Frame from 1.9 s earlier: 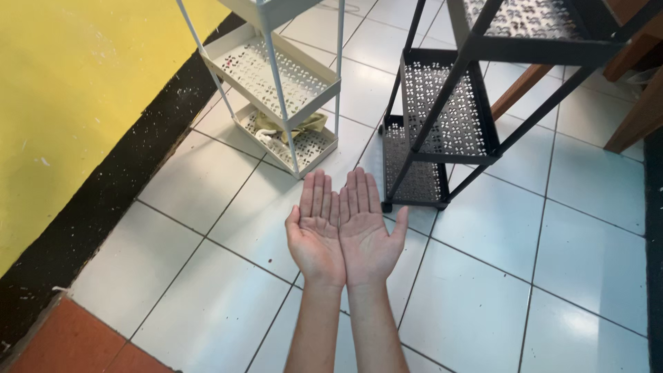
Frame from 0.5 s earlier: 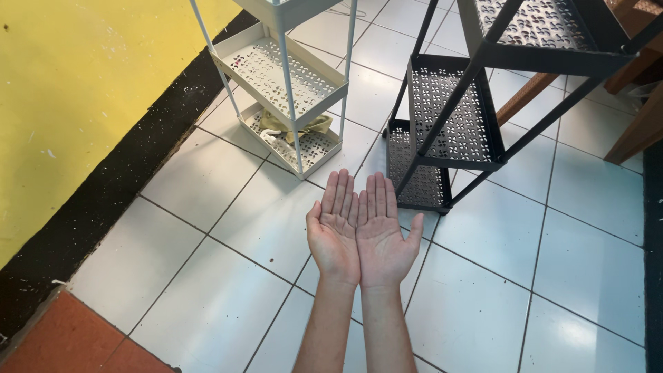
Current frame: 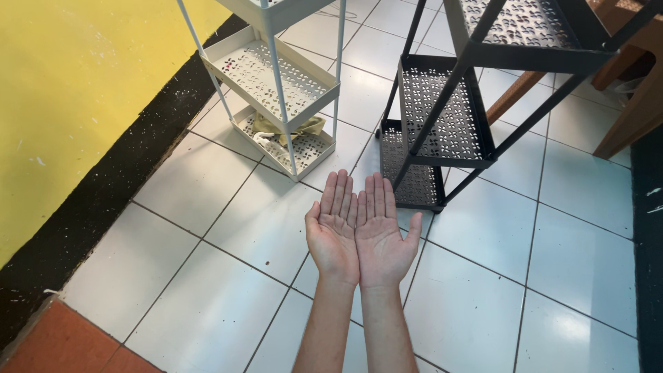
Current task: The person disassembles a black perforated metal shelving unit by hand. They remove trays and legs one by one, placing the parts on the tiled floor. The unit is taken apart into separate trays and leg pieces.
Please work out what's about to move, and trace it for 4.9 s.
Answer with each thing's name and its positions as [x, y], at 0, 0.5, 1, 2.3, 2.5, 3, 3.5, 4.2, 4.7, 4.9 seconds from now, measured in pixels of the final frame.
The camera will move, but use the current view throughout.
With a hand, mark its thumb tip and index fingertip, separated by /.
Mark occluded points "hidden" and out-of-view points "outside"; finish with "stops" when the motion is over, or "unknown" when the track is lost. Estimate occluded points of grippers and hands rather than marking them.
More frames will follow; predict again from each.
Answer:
black shelving unit frame: [454, 104] [454, 104] [485, 75] [455, 69] outside [471, 53] [426, 94] [413, 107] [401, 116] [397, 118]
black perforated tray: hidden hidden hidden hidden outside [386, 98] [340, 135] [323, 152] [321, 171] [315, 171]
black leg tube: hidden hidden hidden hidden hidden hidden [332, 56] [326, 79] [320, 108] [316, 104]
black leg tube: hidden hidden hidden outside outside [351, 68] [344, 105] [336, 117] [335, 141] [331, 138]
left hand: [316, 202]/[336, 171] [320, 203]/[341, 173] [422, 150]/[396, 111] unknown
right hand: [422, 211]/[385, 178] [419, 211]/[392, 180] [399, 156]/[415, 141] [458, 162]/[465, 140] [483, 148]/[506, 134] [427, 192]/[430, 174] [387, 208]/[384, 197] [375, 213]/[377, 206] [369, 223]/[388, 223] [371, 224]/[382, 225]

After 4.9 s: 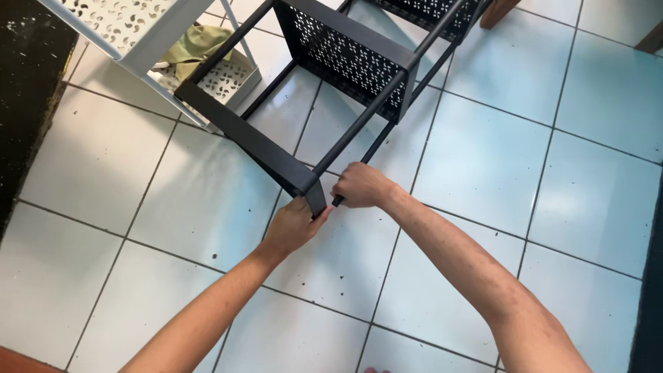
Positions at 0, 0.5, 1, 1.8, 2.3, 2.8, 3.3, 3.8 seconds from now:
black shelving unit frame: [352, 57] [369, 57] [376, 59] [377, 47] [360, 51] [355, 40] [362, 44] [372, 38]
black perforated tray: [251, 145] [262, 159] [259, 167] [269, 152] [311, 188] [426, 196] [491, 165] [515, 162]
black leg tube: [232, 41] [244, 54] [252, 58] [250, 48] [257, 78] [344, 155] [377, 146] [397, 158]
black leg tube: [266, 92] [267, 98] [268, 104] [271, 91] [273, 119] [336, 163] [368, 164] [399, 182]
left hand: [328, 213]/[318, 209] [332, 227]/[313, 201] [304, 196]/[303, 219] [271, 148]/[269, 171] [247, 123]/[238, 118] [357, 206]/[349, 194] [395, 185]/[403, 184] [413, 166]/[410, 171]
right hand: [336, 200]/[350, 199] [349, 198]/[335, 184] [336, 183]/[347, 189] [320, 212]/[345, 196] [381, 220]/[396, 205] [472, 187]/[464, 135] [410, 218]/[425, 187] [422, 214]/[444, 201]

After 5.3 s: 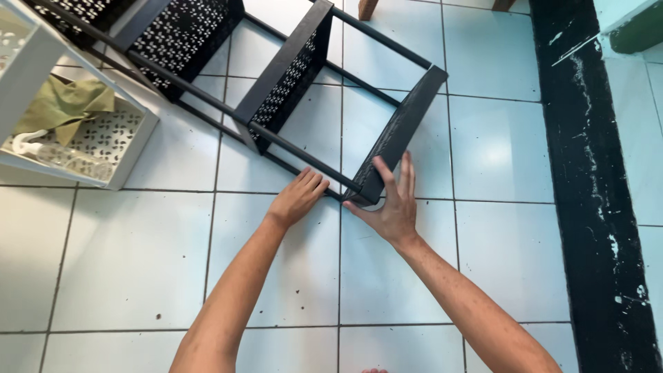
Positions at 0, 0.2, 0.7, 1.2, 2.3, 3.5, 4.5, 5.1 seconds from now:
black shelving unit frame: [228, 62] [227, 63] [221, 65] [222, 64] [229, 67] [207, 65] [208, 61] [182, 58]
black perforated tray: [398, 135] [398, 137] [395, 150] [411, 165] [407, 149] [438, 180] [199, 259] [211, 244]
black leg tube: [302, 155] [301, 154] [290, 168] [287, 167] [301, 176] [280, 161] [280, 166] [340, 164]
black leg tube: [301, 174] [300, 182] [290, 192] [290, 193] [302, 193] [284, 181] [265, 185] [317, 189]
left hand: [318, 194]/[324, 181] [317, 201]/[318, 192] [305, 206]/[304, 210] [311, 203]/[308, 205] [319, 205]/[327, 205] [306, 212]/[318, 188] [155, 269]/[158, 265] [215, 229]/[182, 194]
right hand: [344, 205]/[380, 157] [346, 208]/[372, 161] [350, 215]/[363, 201] [354, 209]/[371, 201] [372, 208]/[383, 196] [407, 188]/[419, 183] [283, 193]/[296, 154] [337, 178]/[335, 157]

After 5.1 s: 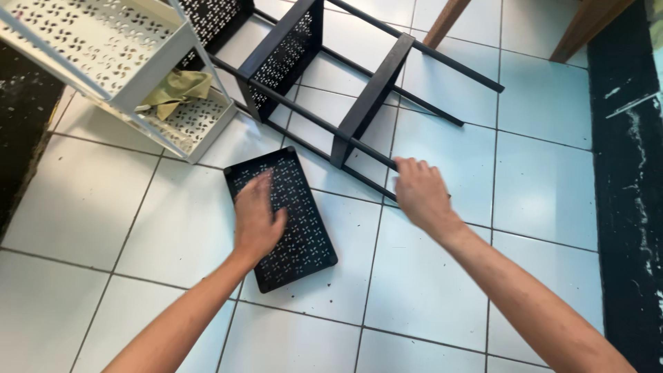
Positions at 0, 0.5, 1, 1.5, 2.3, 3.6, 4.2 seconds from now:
black shelving unit frame: [290, 62] [295, 58] [296, 64] [300, 60] [304, 54] [302, 56] [298, 67]
black leg tube: [402, 168] [403, 165] [406, 171] [403, 167] [412, 168] [425, 170] [342, 217]
black leg tube: [377, 188] [385, 186] [382, 186] [388, 189] [390, 189] [391, 184] [388, 194]
left hand: [281, 209]/[261, 174] [342, 140]/[338, 121] [347, 143]/[339, 127] [350, 140]/[342, 124] [352, 138]/[345, 121] [351, 135]/[345, 119] [311, 213]/[312, 211]
right hand: [396, 181]/[398, 162] [378, 160]/[397, 174] [382, 171]/[403, 174] [386, 166]/[401, 180] [409, 175]/[421, 186] [434, 188]/[446, 187] [359, 239]/[364, 232]

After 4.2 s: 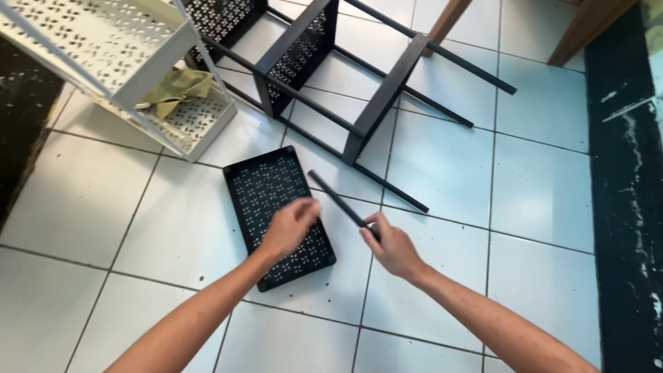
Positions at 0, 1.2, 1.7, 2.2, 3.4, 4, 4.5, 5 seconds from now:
black leg tube: [346, 208] [306, 211] [312, 217] hidden hidden hidden hidden hidden
black leg tube: [391, 188] [391, 188] [391, 188] [387, 188] [386, 196] [395, 204] [393, 203] [383, 205]
left hand: [316, 203]/[317, 202] [305, 208]/[297, 197] [315, 181]/[306, 172] [368, 139]/[360, 110] [361, 134]/[353, 110] [359, 145]/[352, 124] [358, 145]/[352, 123] [341, 148]/[340, 125]
right hand: [362, 231]/[368, 224] [331, 251]/[337, 233] [347, 241]/[349, 219] [386, 192]/[396, 194] [383, 196]/[390, 214] [396, 200]/[402, 221] [389, 207]/[399, 216] [385, 215]/[395, 228]

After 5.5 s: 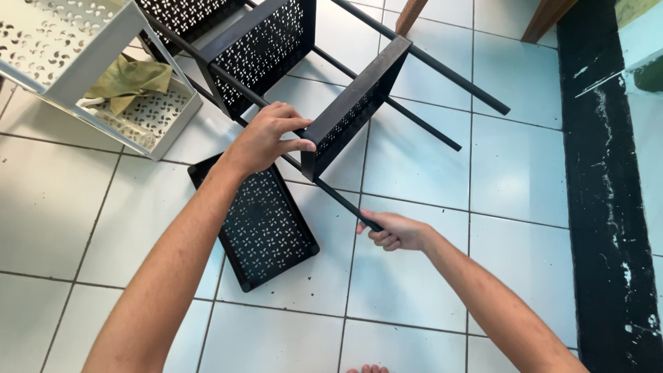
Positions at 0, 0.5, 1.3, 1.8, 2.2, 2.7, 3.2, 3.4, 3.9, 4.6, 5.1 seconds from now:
black shelving unit frame: [269, 57] [263, 65] [264, 69] [270, 68] [277, 76] [286, 74] [284, 72] [285, 75] [268, 66] [255, 64] [255, 64]
black leg tube: [355, 211] [358, 207] [358, 208] [350, 204] [379, 206] [361, 213] [385, 207] [399, 206] [374, 212] [265, 197] [259, 206]
left hand: [313, 150]/[310, 125] [312, 151]/[309, 126] [308, 149]/[306, 125] [308, 154]/[306, 128] [332, 155]/[327, 129] [339, 165]/[336, 139] [348, 153]/[347, 120] [350, 150]/[347, 120] [331, 143]/[324, 111] [243, 181]/[251, 192] [254, 186]/[239, 180]
right hand: [365, 205]/[365, 232] [359, 215]/[371, 221] [359, 219]/[377, 228] [333, 194]/[342, 213] [351, 199]/[367, 204] [334, 194]/[342, 202] [349, 187]/[361, 202] [357, 192]/[370, 195] [356, 199]/[357, 187] [304, 221]/[302, 197] [333, 161]/[334, 113]

